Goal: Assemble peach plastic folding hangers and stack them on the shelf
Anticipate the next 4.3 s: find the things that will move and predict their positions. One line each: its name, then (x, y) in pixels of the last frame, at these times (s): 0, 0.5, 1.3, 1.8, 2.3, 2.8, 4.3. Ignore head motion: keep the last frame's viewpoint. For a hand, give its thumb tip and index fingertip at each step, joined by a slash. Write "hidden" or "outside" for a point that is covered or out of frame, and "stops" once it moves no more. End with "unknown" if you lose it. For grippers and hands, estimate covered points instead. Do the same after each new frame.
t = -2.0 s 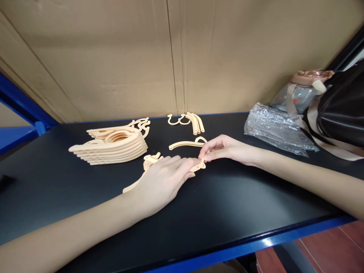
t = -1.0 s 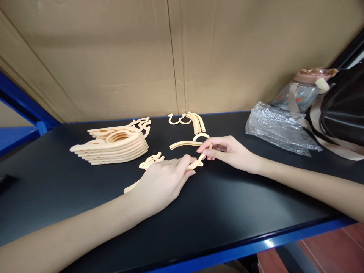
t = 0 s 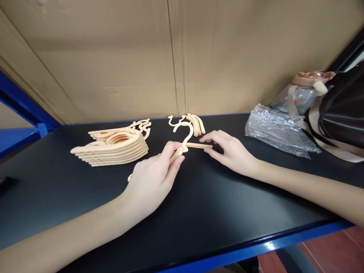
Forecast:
peach folding hanger body with hook: (182, 149) (172, 152) (177, 157) (180, 163) (180, 162) (181, 162) (185, 160)
peach curved hanger arm: (200, 146) (196, 152) (201, 158) (202, 160) (203, 161) (201, 160) (205, 163)
left hand: (181, 158)/(181, 155) (182, 154)/(181, 146) (181, 152)/(188, 148) (188, 158)/(194, 157) (186, 157)/(193, 158) (188, 157)/(193, 159) (190, 160)/(193, 156)
right hand: (206, 150)/(202, 146) (202, 155)/(200, 153) (202, 162)/(203, 160) (202, 164)/(204, 161) (203, 165)/(205, 162) (202, 162)/(203, 158) (201, 167)/(216, 165)

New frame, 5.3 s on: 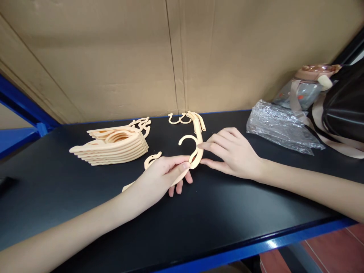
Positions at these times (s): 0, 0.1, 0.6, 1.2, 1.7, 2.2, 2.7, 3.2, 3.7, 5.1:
peach folding hanger body with hook: (192, 163) (193, 165) (204, 169) (211, 167) (209, 160) (207, 158) (205, 159) (208, 162) (209, 162) (206, 167)
peach curved hanger arm: (199, 141) (200, 142) (198, 144) (197, 142) (194, 147) (195, 148) (189, 150) (189, 149) (188, 150) (184, 152)
peach hanger end extension: (130, 185) (130, 185) (130, 185) (130, 185) (130, 185) (146, 173) (160, 162) (175, 173) (173, 172) (174, 181)
left hand: (196, 164)/(194, 184) (196, 166)/(194, 182) (203, 179)/(201, 185) (193, 180)/(198, 177) (184, 168)/(190, 164) (175, 156)/(174, 156) (155, 167)/(152, 169) (160, 173)/(171, 169) (172, 174)/(173, 175) (184, 185)/(163, 199)
right hand: (203, 161)/(200, 148) (202, 163)/(196, 150) (202, 167)/(203, 157) (210, 155)/(206, 153) (211, 150)/(206, 153) (213, 148)/(208, 152) (206, 167)/(189, 160) (205, 173)/(201, 173) (207, 173)/(203, 171) (207, 180)/(200, 175)

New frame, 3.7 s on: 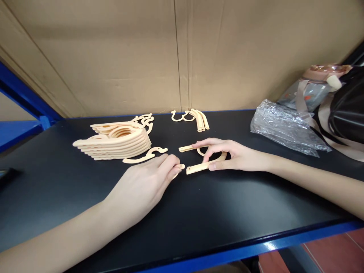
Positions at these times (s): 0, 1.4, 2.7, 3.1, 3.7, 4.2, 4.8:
peach folding hanger body with hook: (213, 160) (210, 165) (211, 165) (211, 165) (213, 165) (211, 165) (205, 165)
peach curved hanger arm: (192, 147) (188, 149) (188, 149) (189, 149) (195, 148) (197, 141) (196, 142)
peach hanger end extension: (178, 168) (179, 178) (181, 184) (181, 183) (183, 180) (187, 164) (190, 170)
left hand: (176, 171)/(176, 172) (188, 182)/(166, 195) (184, 182)/(172, 188) (190, 187)/(177, 184) (184, 181)/(186, 184) (173, 178)/(184, 187) (181, 182)/(191, 170)
right hand: (211, 171)/(207, 169) (211, 177)/(204, 172) (209, 183)/(209, 178) (210, 183)/(204, 175) (206, 152)/(201, 156) (205, 151)/(199, 148) (205, 152)/(199, 147)

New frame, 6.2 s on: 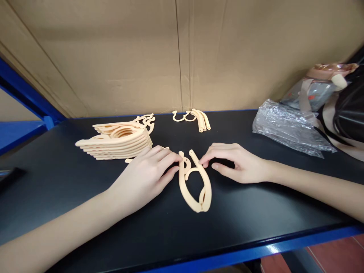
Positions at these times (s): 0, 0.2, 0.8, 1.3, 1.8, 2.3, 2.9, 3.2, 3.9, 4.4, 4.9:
peach folding hanger body with hook: (196, 186) (188, 191) (184, 178) (174, 173) (176, 168) (176, 166) (176, 166) (176, 166) (176, 166) (176, 166) (183, 166)
peach curved hanger arm: (205, 177) (201, 188) (193, 184) (190, 198) (191, 194) (192, 193) (192, 193) (192, 193) (192, 193) (192, 193) (197, 184)
peach hanger end extension: (187, 165) (191, 165) (194, 162) (190, 152) (190, 148) (191, 146) stops
peach hanger end extension: (130, 160) (130, 160) (130, 160) (148, 156) (164, 153) (159, 155) (158, 155) (157, 152) (192, 183) (197, 181) (238, 163)
left hand: (178, 166)/(181, 163) (180, 170)/(191, 165) (172, 174)/(187, 173) (168, 160)/(175, 155) (154, 160)/(159, 160) (144, 166)/(149, 170) (149, 166)/(151, 170) (150, 159)/(155, 153) (181, 173)/(187, 179) (177, 172)/(194, 171) (188, 186)/(189, 169)
right hand: (212, 166)/(201, 167) (209, 173)/(201, 167) (207, 183)/(211, 175) (215, 223)/(200, 189) (205, 183)/(192, 160) (204, 179)/(192, 160) (205, 181)/(193, 165) (206, 180)/(194, 166) (204, 182)/(201, 175) (208, 162)/(204, 164) (219, 129)/(221, 134)

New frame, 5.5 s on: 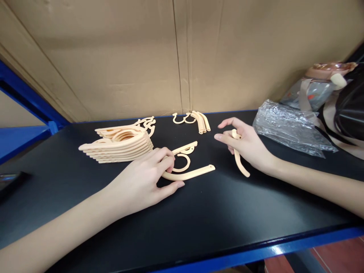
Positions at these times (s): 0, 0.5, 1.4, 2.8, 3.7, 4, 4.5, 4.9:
peach folding hanger body with hook: (176, 169) (176, 168) (173, 171) (184, 162) (183, 163) (182, 164) (183, 166) (184, 167)
peach curved hanger arm: (187, 176) (185, 176) (181, 182) (190, 168) (192, 169) (193, 170) (195, 170) (196, 173)
peach hanger end extension: (237, 156) (220, 155) (213, 158) (207, 160) (210, 167) (209, 169) (209, 171) (211, 172)
left hand: (181, 180)/(172, 173) (176, 168)/(178, 161) (172, 170)/(180, 159) (190, 172)/(189, 172) (192, 174)/(198, 168) (193, 176)/(198, 171) stops
right hand: (216, 135)/(219, 130) (208, 158)/(204, 142) (209, 164)/(197, 152) (211, 162)/(207, 167) (211, 174)/(205, 169) (211, 174)/(206, 171) (208, 177)/(205, 168) (209, 179)/(208, 170)

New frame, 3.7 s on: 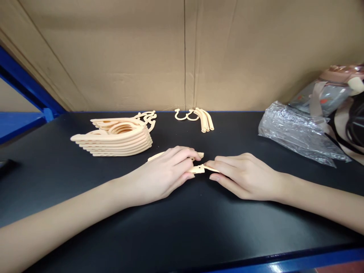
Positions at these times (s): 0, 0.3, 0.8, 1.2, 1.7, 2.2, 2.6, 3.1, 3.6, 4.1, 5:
peach folding hanger body with hook: (183, 163) (183, 164) (183, 165) (185, 167) (186, 168) (184, 164) (179, 166) (174, 168) (176, 168) (182, 166) (204, 164)
peach curved hanger arm: (193, 170) (194, 171) (196, 171) (197, 174) (197, 175) (188, 170) (189, 178) (186, 193) (192, 193) (192, 180) (216, 161)
peach hanger end extension: hidden hidden hidden hidden hidden (191, 152) (180, 139) (180, 139) (182, 140) (184, 141) (193, 154)
peach hanger end extension: (212, 169) (212, 171) (212, 173) (213, 175) (214, 178) (216, 173) (219, 176) (201, 179) (200, 178) (206, 172) (205, 149)
left hand: (193, 175)/(199, 169) (194, 178)/(200, 172) (195, 177)/(201, 173) (196, 179)/(201, 174) (195, 180)/(202, 176) (193, 175)/(186, 172) (181, 160)/(186, 151) (173, 153)/(186, 144) (172, 151)/(183, 137) (174, 149)/(186, 136) (187, 165)/(195, 146)
right hand: (213, 177)/(207, 170) (214, 177)/(208, 173) (210, 180)/(207, 170) (212, 182)/(210, 172) (213, 185)/(217, 177) (211, 179)/(217, 172) (218, 179)/(221, 180) (220, 192)/(206, 194) (213, 210)/(218, 202) (228, 184)/(210, 194) (217, 152)/(214, 152)

